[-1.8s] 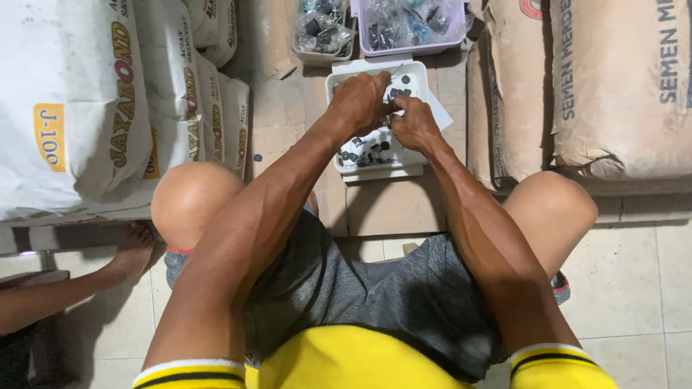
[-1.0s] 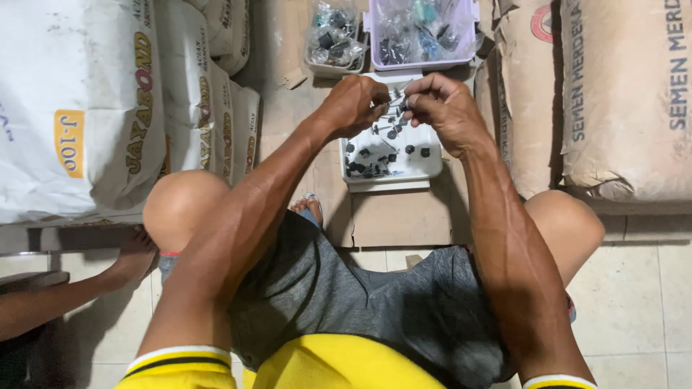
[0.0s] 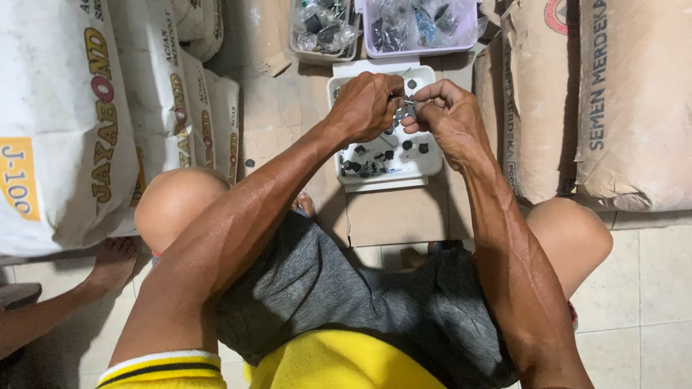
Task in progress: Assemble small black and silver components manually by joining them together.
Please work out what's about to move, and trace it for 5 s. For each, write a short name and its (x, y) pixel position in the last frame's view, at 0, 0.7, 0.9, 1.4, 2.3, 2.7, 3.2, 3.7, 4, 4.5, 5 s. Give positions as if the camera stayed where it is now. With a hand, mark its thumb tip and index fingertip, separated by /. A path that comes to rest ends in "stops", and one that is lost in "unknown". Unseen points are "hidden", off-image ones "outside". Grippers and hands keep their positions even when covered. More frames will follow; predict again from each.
silver nail with black washer: hidden hidden hidden hidden (409, 97) (401, 98) (405, 89) (413, 123) hidden hidden hidden
small black washer: hidden hidden hidden hidden (404, 84) (392, 76) (405, 85) hidden hidden hidden hidden
silver nail with black washer: hidden hidden hidden hidden hidden hidden hidden hidden hidden (396, 151) (402, 107)
left hand: (394, 97)/(390, 106) (418, 119)/(403, 106) (399, 117)/(390, 108) (377, 113)/(384, 105) (397, 89)/(396, 93) (390, 78)/(387, 80) (394, 93)/(399, 97) (381, 96)/(381, 99) (384, 101)/(382, 104) (378, 102)/(379, 106) (402, 107)/(401, 108)
right hand: (418, 106)/(416, 100) (415, 101)/(421, 103) (424, 103)/(424, 104) (416, 144)/(423, 130) (419, 85)/(416, 82) (406, 95)/(410, 93) (402, 96)/(410, 92) (402, 129)/(401, 117) (406, 146)/(403, 146) (398, 158)/(398, 154) (403, 109)/(414, 106)

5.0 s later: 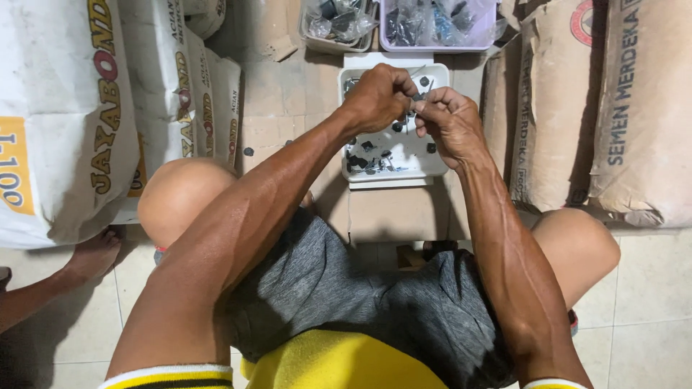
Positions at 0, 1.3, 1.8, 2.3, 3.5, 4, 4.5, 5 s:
silver nail with black washer: hidden hidden (389, 153) (416, 95) (413, 99) (408, 112) (434, 101) (413, 112)
left hand: (413, 104)/(413, 106) (400, 102)/(403, 108) (391, 91)/(390, 84) (412, 111)/(409, 116) (407, 113)/(416, 85) (396, 121)/(401, 106) (398, 123)/(391, 98) (414, 120)/(405, 105)
right hand: (415, 106)/(426, 104) (409, 109)/(413, 101) (390, 157)/(389, 147) (418, 94)/(425, 81) (415, 105)/(424, 97) (420, 113)/(417, 112) (446, 102)/(444, 99) (417, 109)/(418, 112)

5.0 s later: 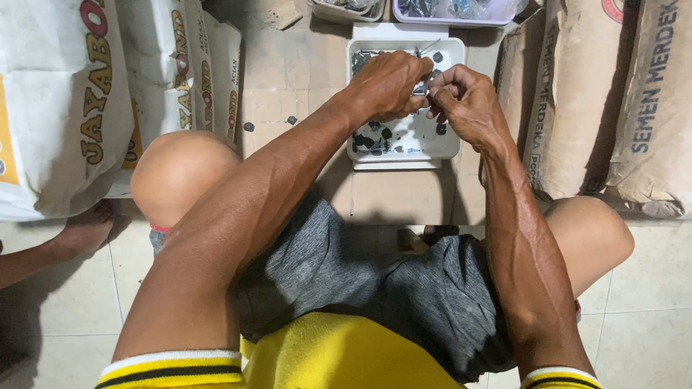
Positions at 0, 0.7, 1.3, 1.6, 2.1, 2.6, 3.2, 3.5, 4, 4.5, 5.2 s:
silver nail with black washer: hidden hidden hidden hidden hidden (401, 112) (431, 87) (424, 107) (411, 99) (420, 89) (413, 102)
left hand: (427, 100)/(418, 84) outside outside outside (458, 25)/(458, 23) (428, 45)/(435, 39) (431, 73)/(427, 81) (420, 74)/(424, 83) (413, 76)/(412, 84) (410, 73)/(415, 79) (411, 82)/(417, 91)
right hand: (431, 88)/(433, 92) (401, 97)/(399, 107) (391, 106)/(387, 113) (392, 133)/(388, 138) (380, 111)/(375, 115) (402, 108)/(402, 104) (437, 92)/(431, 84) (431, 95)/(424, 96) (415, 111)/(422, 94) (422, 100)/(422, 91) (416, 105)/(414, 104)

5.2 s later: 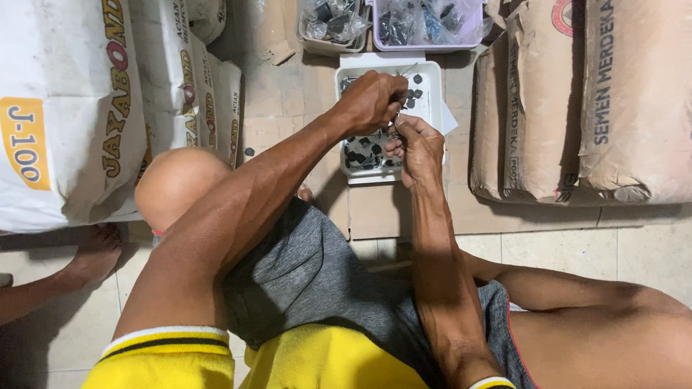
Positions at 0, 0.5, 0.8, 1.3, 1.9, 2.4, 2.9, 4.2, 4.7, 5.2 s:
silver nail with black washer: (394, 120) (395, 115) (398, 117) (404, 136) hidden hidden hidden hidden hidden hidden
left hand: (390, 102)/(395, 110) (391, 98)/(394, 105) (392, 112)/(392, 117) (379, 84)/(385, 82) (381, 109)/(386, 94) (401, 117)/(393, 114) (391, 92)/(386, 84) (378, 97)/(383, 96) (380, 97)/(386, 96) (378, 99)/(389, 98)
right hand: (396, 122)/(395, 121) (392, 125)/(399, 108) (396, 122)/(401, 121) (410, 121)/(417, 111) (391, 125)/(393, 125) (395, 118)/(398, 116) (425, 128)/(419, 133) (412, 107)/(395, 98) (393, 110)/(388, 119) (386, 114)/(391, 96)

